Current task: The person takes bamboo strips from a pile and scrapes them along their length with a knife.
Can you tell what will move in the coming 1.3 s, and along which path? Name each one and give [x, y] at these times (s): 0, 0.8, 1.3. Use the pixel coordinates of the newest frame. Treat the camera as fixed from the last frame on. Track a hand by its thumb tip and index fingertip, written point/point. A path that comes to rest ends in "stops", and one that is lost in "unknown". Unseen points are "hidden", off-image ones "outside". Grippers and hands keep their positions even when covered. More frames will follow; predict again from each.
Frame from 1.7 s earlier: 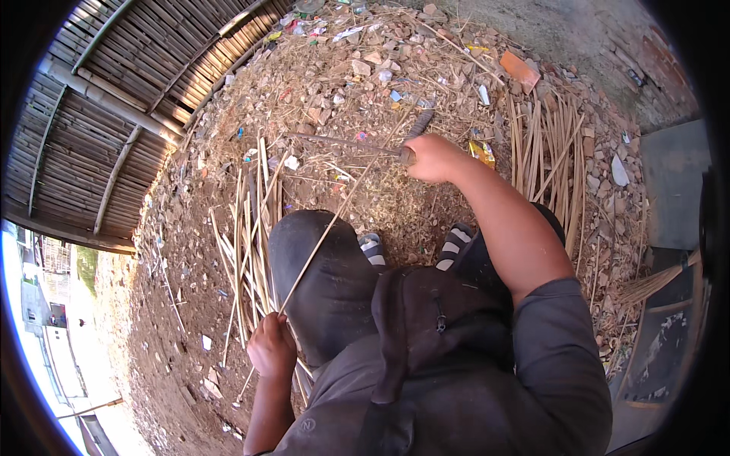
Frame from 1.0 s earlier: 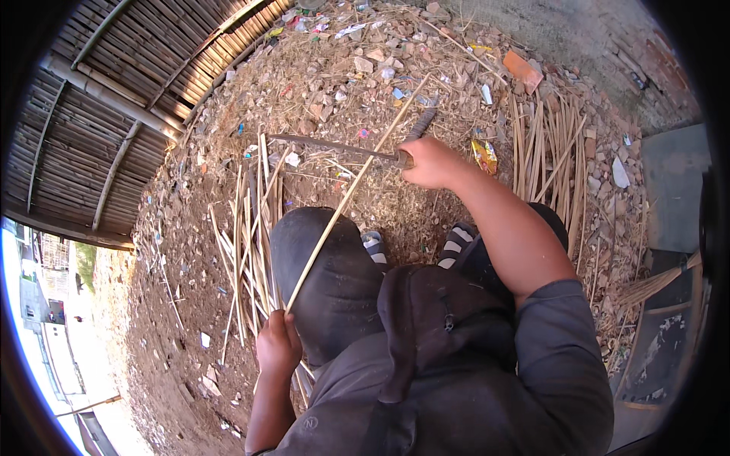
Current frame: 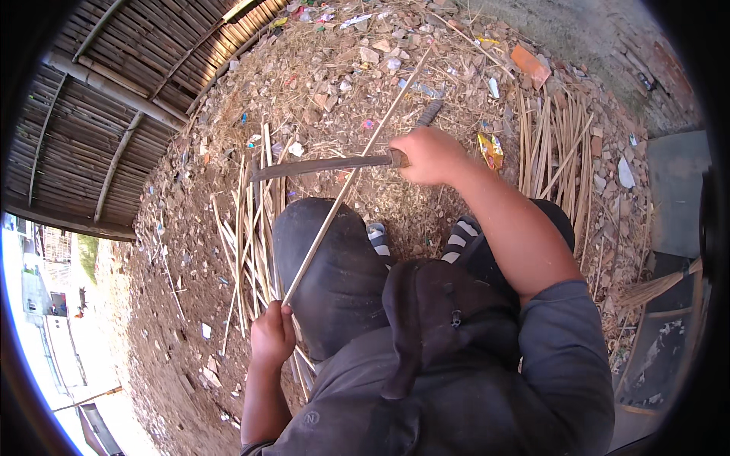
long knife with wooden handle: [340, 163] [419, 109] [464, 45]
thin bamboo strip: [336, 205] [335, 204] [244, 236]
left hand: [285, 307]/[282, 313] [279, 314]/[277, 325] [249, 326]/[238, 324]
right hand: [408, 167]/[404, 154] [437, 136]/[437, 127] [460, 99]/[467, 98]

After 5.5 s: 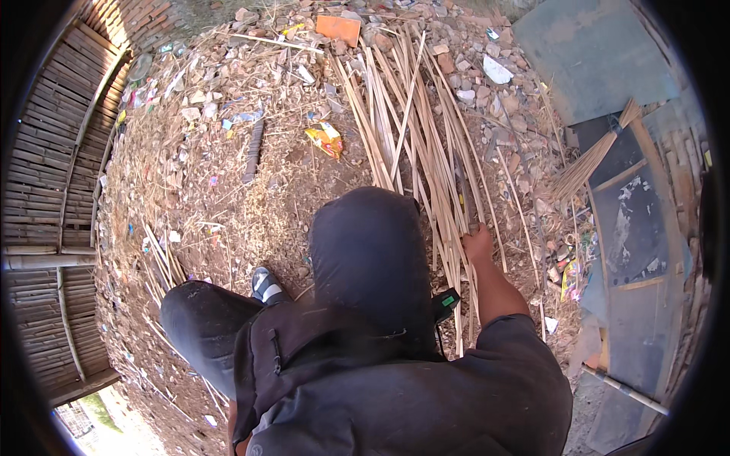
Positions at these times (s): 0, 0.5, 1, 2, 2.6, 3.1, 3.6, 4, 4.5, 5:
long knife with wooden handle: [463, 194] [496, 196] [512, 184] [229, 164] [154, 244] [187, 273] [188, 275] [190, 273] [178, 247] [185, 254]
thin bamboo strip: [469, 157] [480, 159] [488, 156] [128, 286] [174, 281] [192, 283] [198, 283] [200, 289] [193, 286] [194, 291]
right hand: [468, 234]/[476, 225] [496, 242]/[504, 233] [506, 233]/[515, 229] [319, 222]/[319, 194] [203, 225]/[193, 204] [227, 245]/[221, 233] [227, 241]/[221, 231] [231, 240]/[226, 228] stops

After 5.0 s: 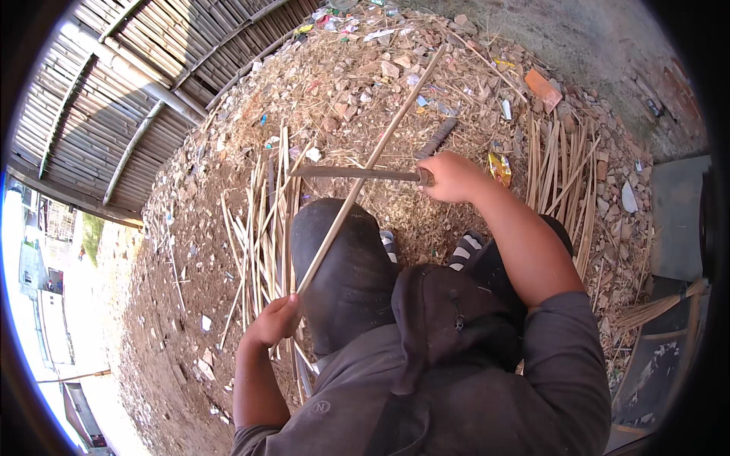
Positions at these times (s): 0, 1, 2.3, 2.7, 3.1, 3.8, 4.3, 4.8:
long knife with wooden handle: [367, 173] [360, 199] [382, 151] [410, 131] [423, 125] [374, 179] [402, 120] [397, 125]
thin bamboo strip: [346, 209] [351, 232] [354, 229] [357, 226] [354, 227] [355, 221] [351, 210] [350, 208]
left hand: [295, 297]/[300, 317] [304, 301]/[296, 310] [304, 292]/[292, 301] [305, 289]/[293, 299] [304, 290]/[292, 300] [302, 290]/[292, 303] stops
right hand: [427, 193]/[426, 181] [422, 202]/[421, 190] [438, 185]/[435, 175] [444, 174]/[444, 163] [453, 168]/[453, 154] [437, 184]/[436, 173] [446, 163]/[448, 147] [442, 166]/[450, 158]

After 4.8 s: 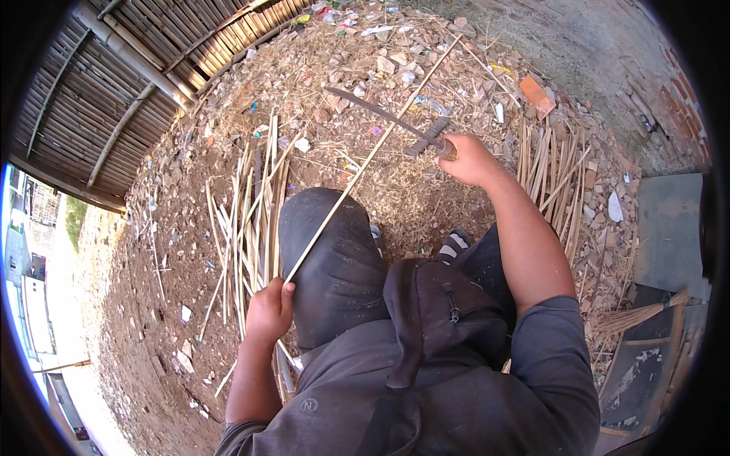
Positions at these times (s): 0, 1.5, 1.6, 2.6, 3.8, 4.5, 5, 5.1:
long knife with wooden handle: [394, 119] [363, 173] [363, 176] [437, 127] [414, 120] [368, 157] [366, 151] [380, 131]
thin bamboo strip: [341, 199] [340, 209] [340, 209] [339, 218] [345, 213] [338, 214] [337, 204] [333, 205]
right hand: [437, 162]/[444, 155] [423, 186]/[428, 174] [423, 187]/[428, 175] [450, 159]/[451, 146] [448, 163]/[445, 150] [432, 177]/[430, 167] [422, 180]/[423, 173] [426, 171]/[427, 165]

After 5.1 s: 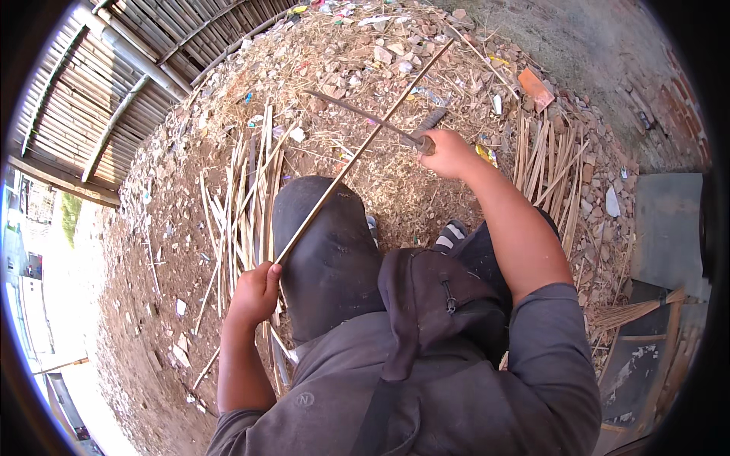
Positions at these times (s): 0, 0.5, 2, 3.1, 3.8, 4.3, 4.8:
long knife with wooden handle: [374, 119] [382, 118] [371, 129] [375, 124] [364, 132] [369, 129] [361, 142]

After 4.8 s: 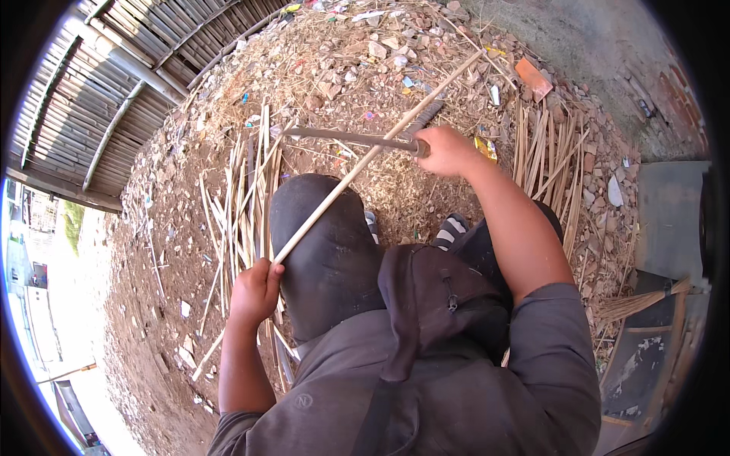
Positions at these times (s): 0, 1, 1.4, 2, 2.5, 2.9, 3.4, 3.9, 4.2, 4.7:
long knife with wooden handle: [360, 139] [379, 116] [360, 133] [338, 160] [332, 187] [354, 139] [360, 150] [343, 161] [369, 111] [341, 168]
left hand: [280, 265]/[268, 277] [281, 267]/[269, 283] [283, 267]/[272, 282] [288, 271]/[276, 285] [289, 272]/[278, 287] [288, 271]/[277, 287] [288, 270]/[277, 287] [287, 270]/[279, 287] [288, 270]/[280, 286] [285, 270]/[274, 283]
right hand: [424, 156]/[424, 149] [425, 155]/[430, 144] [418, 158]/[418, 142] [407, 170]/[404, 158] [403, 176]/[405, 165] [416, 160]/[416, 143] [422, 170]/[427, 151] [411, 171]/[428, 155] [422, 149]/[431, 144] [414, 169]/[412, 157]

